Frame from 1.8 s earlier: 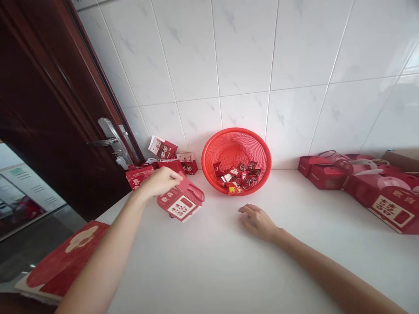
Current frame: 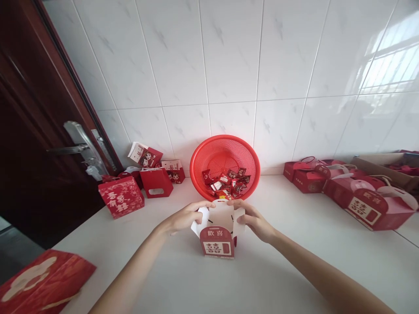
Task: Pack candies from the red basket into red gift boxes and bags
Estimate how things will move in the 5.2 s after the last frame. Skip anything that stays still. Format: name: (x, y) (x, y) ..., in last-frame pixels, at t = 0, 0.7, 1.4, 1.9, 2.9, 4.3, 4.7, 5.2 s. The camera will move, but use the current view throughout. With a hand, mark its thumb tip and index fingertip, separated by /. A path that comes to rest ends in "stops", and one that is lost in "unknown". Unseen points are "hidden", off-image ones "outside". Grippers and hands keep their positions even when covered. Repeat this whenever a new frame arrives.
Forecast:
white and red wrapped candy: (217, 185) (218, 185) (221, 175) (230, 191) hidden (250, 210) (248, 210) (254, 206)
left hand: (200, 222)/(215, 208) (215, 184)/(218, 184) (220, 179)/(222, 175) (223, 189)/(229, 188) (235, 182)/(231, 185) (231, 174)/(237, 169) (239, 173)/(244, 167) (245, 170)/(246, 169)
right hand: (238, 220)/(228, 207) (239, 217)/(239, 220) (238, 217)/(239, 221) (240, 209)/(239, 217) (237, 210)/(239, 218) (240, 209)/(237, 213) (239, 211)/(236, 213) (246, 202)/(243, 206)

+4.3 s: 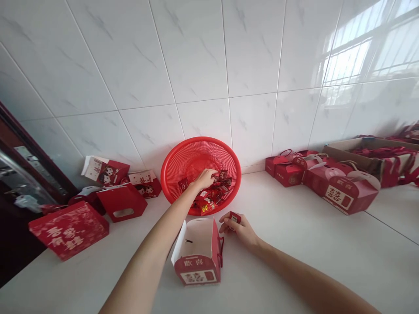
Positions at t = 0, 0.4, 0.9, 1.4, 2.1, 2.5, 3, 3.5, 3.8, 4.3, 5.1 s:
red candy with white label: hidden (222, 175) (227, 177) (235, 217) (230, 221) (230, 221) (229, 220) (228, 221) (229, 222) (228, 222) (230, 219)
left hand: (213, 178)/(219, 172) (221, 176)/(226, 169) (225, 174)/(226, 173) (225, 216)/(233, 215) (206, 196)/(209, 196) (221, 197)/(222, 191) (206, 184)/(209, 186) (214, 194)/(219, 192) (216, 195)/(220, 189) (216, 194)/(217, 188) (219, 209)/(228, 199)
right hand: (223, 218)/(221, 223) (223, 221)/(220, 223) (230, 210)/(226, 214) (234, 203)/(231, 212) (229, 212)/(228, 213) (228, 210)/(229, 216) (228, 209)/(227, 215) (228, 209)/(226, 216) (227, 210)/(226, 217) (227, 210)/(226, 217) (231, 204)/(224, 210)

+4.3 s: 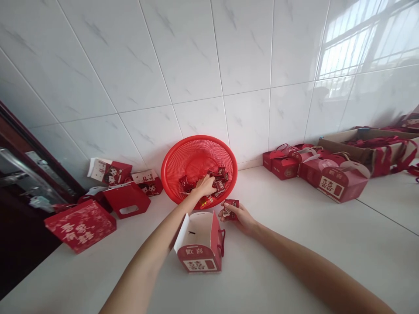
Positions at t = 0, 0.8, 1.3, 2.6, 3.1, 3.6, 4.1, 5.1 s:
red double-happiness gift box: (200, 244) (200, 244) (200, 244) (200, 244) (200, 244) (206, 242) (207, 236) (208, 241)
white and red wrapped candy: (232, 207) (234, 207) (233, 207) (232, 207) (233, 209) (235, 209) (226, 177) hidden
red and gold wrapped candy: hidden (219, 197) (221, 207) (223, 209) (224, 212) (224, 209) (211, 191) (202, 222)
small red wrapped candy: hidden hidden hidden (204, 183) (211, 241) hidden hidden hidden
left hand: (215, 190)/(215, 184) (217, 202)/(225, 193) (208, 195)/(221, 192) (202, 178)/(207, 177) (190, 217)/(196, 213) (187, 225)/(194, 220) (192, 230)/(195, 225) (192, 236)/(194, 230)
right hand: (223, 203)/(223, 209) (228, 197)/(222, 204) (223, 209)/(221, 208) (222, 210)/(221, 209) (222, 209)/(222, 212) (225, 206)/(228, 211) (212, 189)/(226, 191) (184, 214)/(193, 213)

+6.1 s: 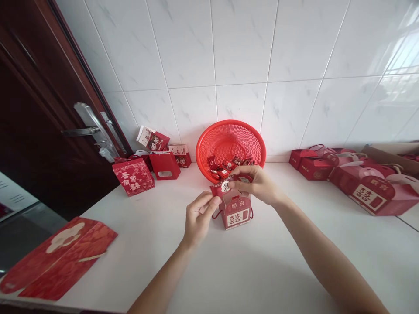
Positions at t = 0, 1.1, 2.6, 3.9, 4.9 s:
white and red wrapped candy: hidden (248, 175) (226, 191) hidden hidden
left hand: (218, 198)/(222, 202) (228, 203)/(228, 197) (219, 198)/(223, 205) (238, 219)/(228, 209) (230, 206)/(228, 196)
right hand: (227, 183)/(230, 183) (243, 168)/(249, 169) (229, 189)/(223, 184) (242, 193)/(230, 194) (246, 195)/(235, 189)

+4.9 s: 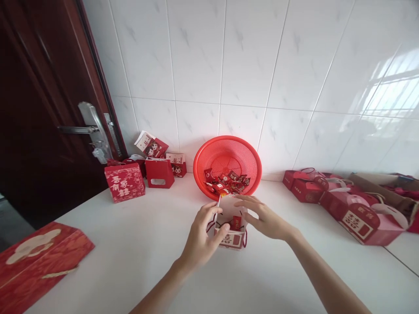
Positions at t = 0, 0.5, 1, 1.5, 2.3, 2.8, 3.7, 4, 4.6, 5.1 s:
red double-happiness gift box: (231, 226) (232, 222) (233, 219) (232, 219) (230, 224) (231, 225) (226, 233) (227, 235) stops
left hand: (225, 222)/(223, 212) (227, 225)/(231, 213) (223, 221)/(226, 211) (222, 216)/(223, 205) (221, 216)/(225, 209) (222, 216)/(224, 207) (211, 210)/(218, 199) (217, 216)/(224, 197) (227, 227)/(217, 191) (226, 221)/(221, 208)
right hand: (242, 212)/(231, 205) (233, 208)/(222, 198) (234, 214)/(230, 204) (235, 209)/(235, 196) (242, 212)/(238, 207) (251, 211)/(249, 204) (233, 221)/(223, 213) (231, 213)/(223, 209) (220, 211)/(222, 215) (224, 208)/(229, 207)

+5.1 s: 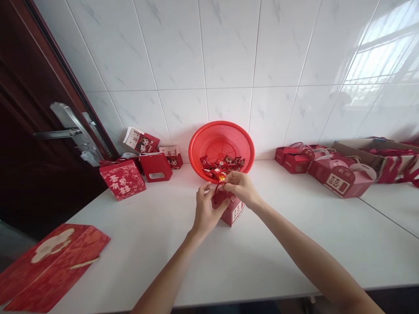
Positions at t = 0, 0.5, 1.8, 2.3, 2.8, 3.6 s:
red double-happiness gift box: (230, 208) (233, 206) (298, 178) (315, 173) (309, 170) (312, 168)
left hand: (226, 198)/(220, 188) (225, 199)/(226, 192) (244, 220)/(249, 218) (238, 216)/(244, 217) (236, 215)/(242, 217) (195, 188)/(199, 189)
right hand: (223, 187)/(227, 185) (230, 188)/(225, 181) (303, 159)/(303, 159) (314, 151)/(315, 152) (307, 151)/(308, 153) (250, 220)/(246, 222)

